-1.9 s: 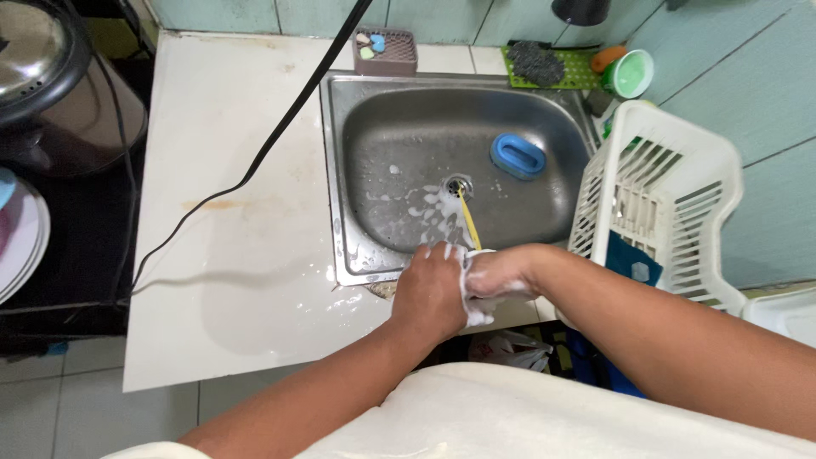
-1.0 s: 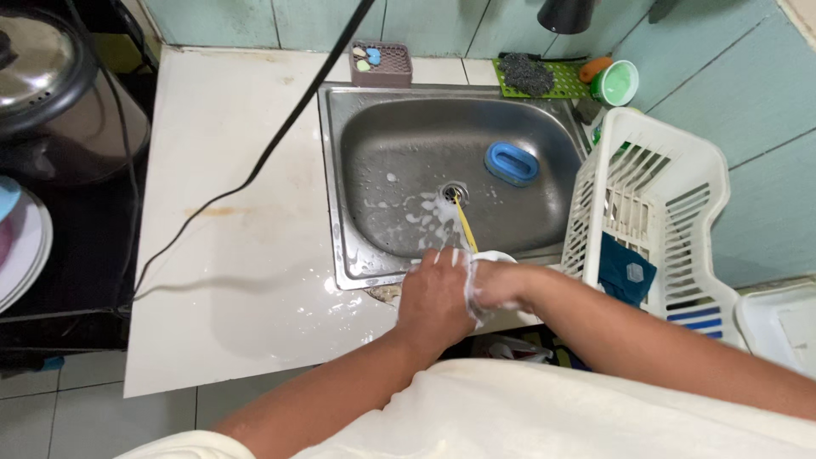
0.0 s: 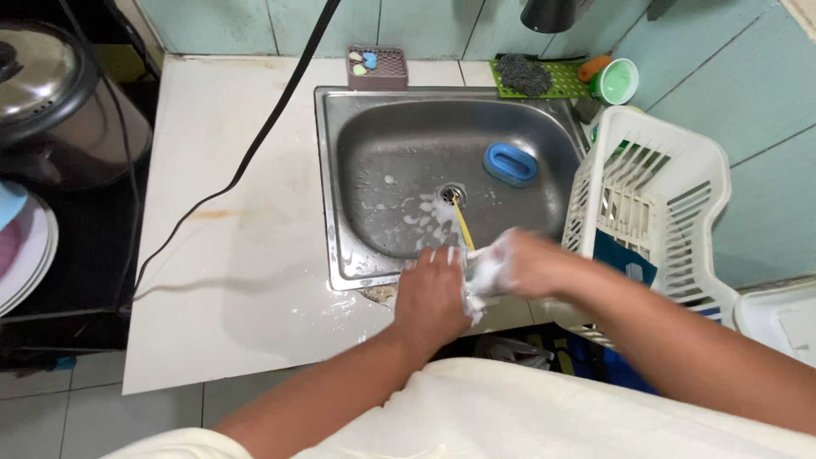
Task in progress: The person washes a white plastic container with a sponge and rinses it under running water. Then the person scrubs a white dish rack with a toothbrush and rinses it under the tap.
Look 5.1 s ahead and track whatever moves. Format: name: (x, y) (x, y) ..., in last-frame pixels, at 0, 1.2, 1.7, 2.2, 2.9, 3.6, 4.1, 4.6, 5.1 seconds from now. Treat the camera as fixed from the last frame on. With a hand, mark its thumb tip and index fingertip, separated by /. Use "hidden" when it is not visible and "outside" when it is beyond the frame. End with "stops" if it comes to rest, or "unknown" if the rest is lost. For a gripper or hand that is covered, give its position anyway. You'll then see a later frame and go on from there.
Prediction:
white plastic container: (472, 278) (499, 184) (423, 250) (431, 285) (421, 259) (428, 257) (424, 256) (436, 248) (430, 253)
green sponge: hidden (538, 170) (515, 174) (452, 260) (441, 257) (431, 255) (473, 236) (528, 211) hidden
left hand: (470, 305)/(460, 261) (526, 226)/(478, 171) (403, 252)/(387, 214) (419, 299)/(425, 242) (414, 295)/(404, 232) (428, 283)/(410, 232) (426, 290)/(403, 229) (429, 288)/(397, 227) (420, 283)/(413, 228)
right hand: (509, 291)/(511, 286) (510, 176)/(506, 159) (506, 188)/(493, 162) (468, 273)/(460, 262) (429, 294)/(429, 291) (429, 284)/(428, 287) (440, 289)/(444, 293) (546, 203)/(536, 195) (432, 267)/(434, 263)

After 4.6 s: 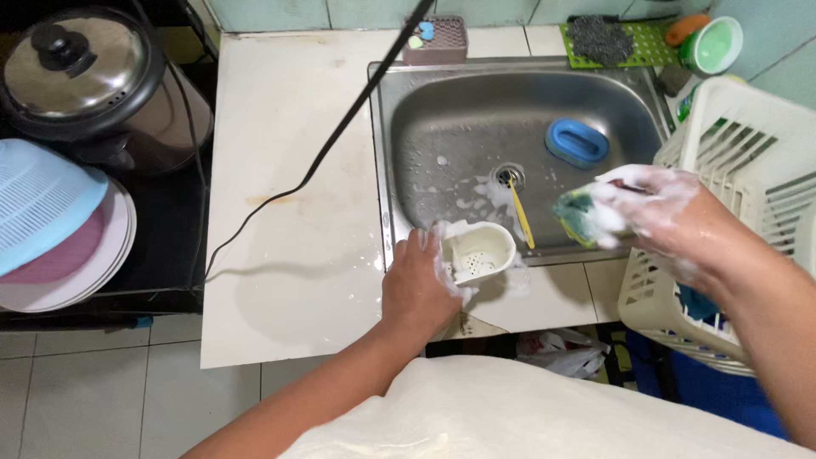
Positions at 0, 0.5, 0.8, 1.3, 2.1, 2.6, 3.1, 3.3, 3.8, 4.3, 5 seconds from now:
white plastic container: (477, 251) (470, 256) (466, 259) (473, 256) (469, 261) (471, 249) (472, 262) (478, 254) (479, 254) (519, 206) (567, 148)
green sponge: (580, 217) hidden hidden hidden hidden (571, 198) (495, 259) (511, 255) (553, 244) (558, 176) (679, 180)
left hand: (468, 293)/(436, 228) (459, 287)/(452, 229) (459, 299)/(446, 234) (463, 305)/(450, 237) (463, 311)/(446, 237) (466, 293)/(429, 224) (458, 303)/(450, 224) (459, 295)/(459, 238) (484, 281)/(445, 227) (532, 199)/(535, 211) (546, 126)/(543, 139)
right hand: (603, 210)/(590, 199) (469, 267)/(472, 262) (471, 304)/(461, 304) (476, 280)/(473, 277) (497, 285)/(493, 285) (571, 216)/(545, 205) (511, 273)/(511, 262) (467, 296)/(464, 294) (546, 257)/(551, 258) (555, 201)/(538, 181) (663, 135)/(635, 136)

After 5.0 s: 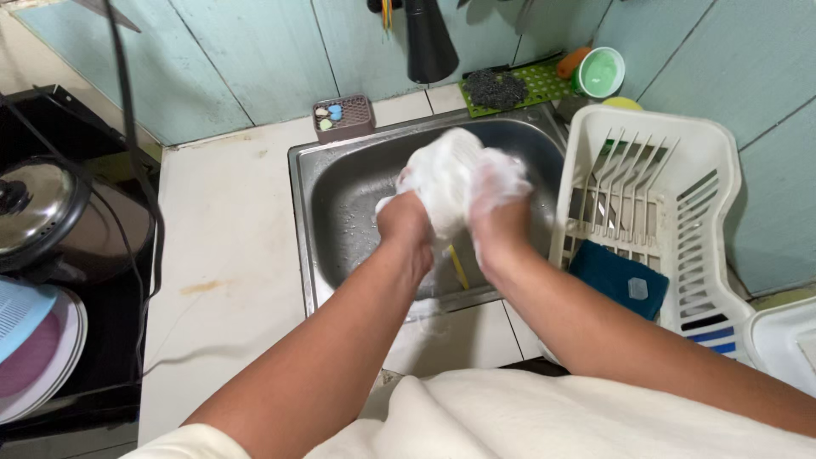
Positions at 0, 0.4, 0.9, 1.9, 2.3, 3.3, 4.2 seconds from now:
white plastic container: (444, 179) (405, 206) (353, 244) (357, 231) (367, 230) (367, 233) (417, 193)
green sponge: (498, 197) (555, 189) (443, 277) (460, 314) stops
left hand: (412, 165)/(426, 174) (385, 198)/(390, 201) (342, 250)/(343, 247) (341, 243)/(350, 240) (348, 239)/(355, 237) (355, 238)/(362, 235) (403, 209)/(412, 207)
right hand: (499, 155)/(481, 160) (549, 185)/(548, 168) (479, 275)/(473, 263) (417, 39)/(410, 32) (421, 116)/(417, 131) (398, 165)/(390, 154) (422, 181)/(448, 147)

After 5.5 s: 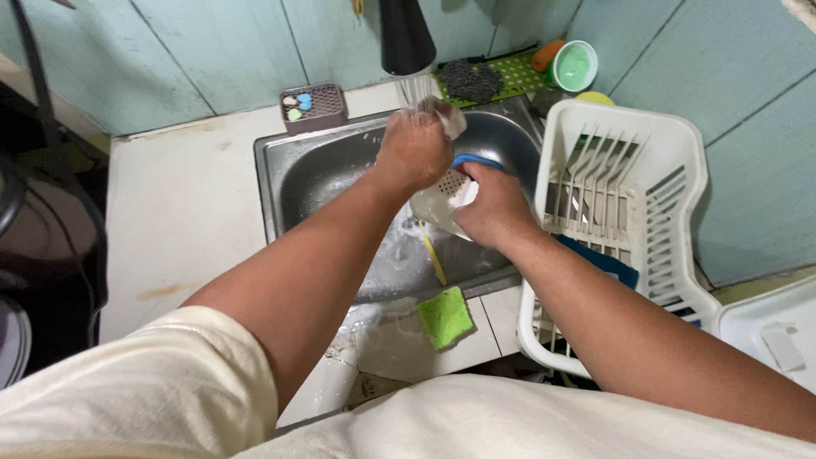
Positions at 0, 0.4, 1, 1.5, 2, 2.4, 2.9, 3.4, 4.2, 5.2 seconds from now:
white plastic container: (445, 201) (440, 210) (443, 205) (427, 190) (391, 165) (359, 205) (350, 209) (397, 189) (418, 169) (413, 196)
left hand: (439, 136)/(443, 123) (444, 126)/(454, 120) (433, 75)/(444, 75) (379, 181)/(391, 163) (389, 196)/(363, 140) (369, 227)/(333, 201) (348, 208)/(327, 207) (397, 188)/(384, 186) (378, 185)/(382, 157) (385, 191)/(381, 175)
right hand: (455, 208)/(453, 168) (452, 214)/(452, 178) (458, 216)/(460, 174) (435, 198)/(446, 158) (405, 175)/(389, 140) (382, 67)/(389, 95) (386, 97)/(376, 97) (412, 139)/(401, 137) (435, 184)/(433, 128) (434, 176)/(420, 178)

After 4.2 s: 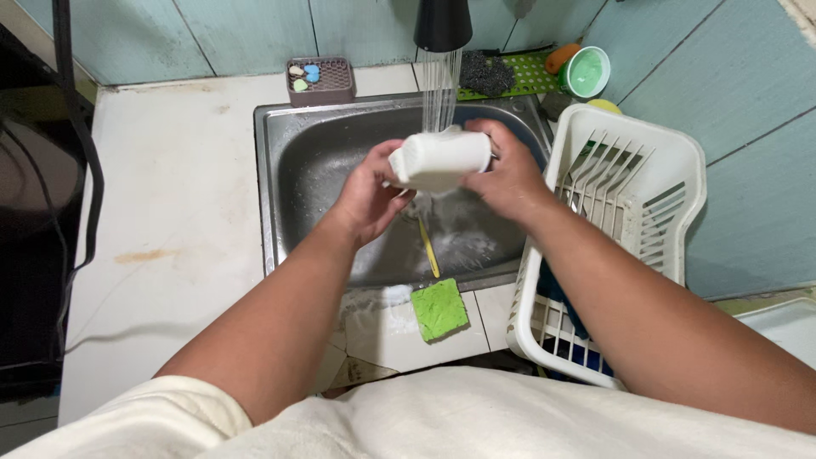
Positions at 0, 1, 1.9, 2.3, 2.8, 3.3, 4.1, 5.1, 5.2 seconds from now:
white plastic container: (441, 161) (435, 187) (457, 149) (474, 155) (448, 143) (464, 168) (434, 182) (440, 181) (455, 162)
left hand: (398, 172)/(403, 144) (410, 178)/(405, 163) (400, 151)/(428, 153) (438, 173)/(440, 167) (407, 166)/(417, 152) (434, 195)/(436, 197) (401, 180)/(387, 165) (332, 256)/(332, 239) (336, 256)/(338, 240)
right hand: (458, 178)/(462, 121) (460, 169)/(441, 170) (475, 181)/(488, 112) (491, 176)/(496, 123) (488, 128)/(464, 133) (467, 158)/(509, 142) (452, 184)/(434, 185) (443, 203)/(464, 162) (442, 198)/(467, 154)

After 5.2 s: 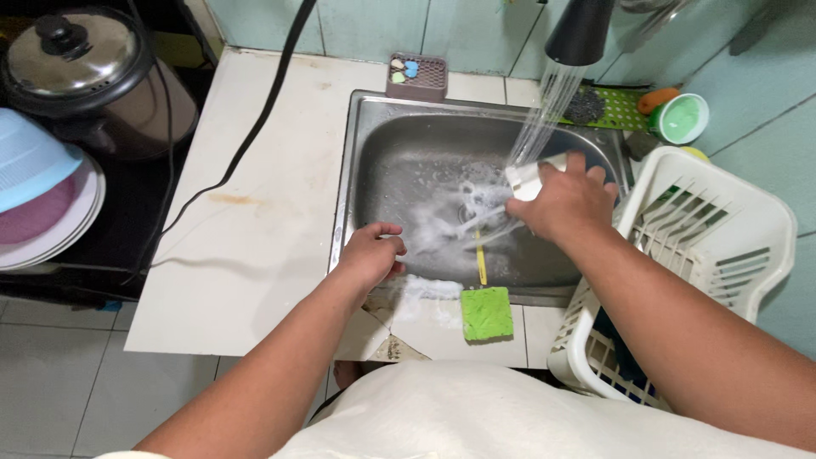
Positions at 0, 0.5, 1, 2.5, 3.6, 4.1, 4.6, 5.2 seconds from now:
white plastic container: (532, 180) (582, 157) (559, 178) (449, 204) (457, 201) (469, 196) (500, 174) (501, 185)
left hand: (400, 247)/(401, 232) (517, 119)/(534, 125) (530, 180)/(543, 166) (423, 224)/(437, 217) (430, 218)/(443, 210) (438, 210)/(455, 202) (470, 193)/(485, 186) (467, 184)/(451, 182)
right hand: (513, 211)/(545, 174) (559, 180)/(609, 143) (582, 162)/(569, 165) (548, 63)/(534, 71) (472, 129)/(466, 122) (514, 106)/(494, 117) (540, 154)/(574, 154) (504, 191)/(488, 189)

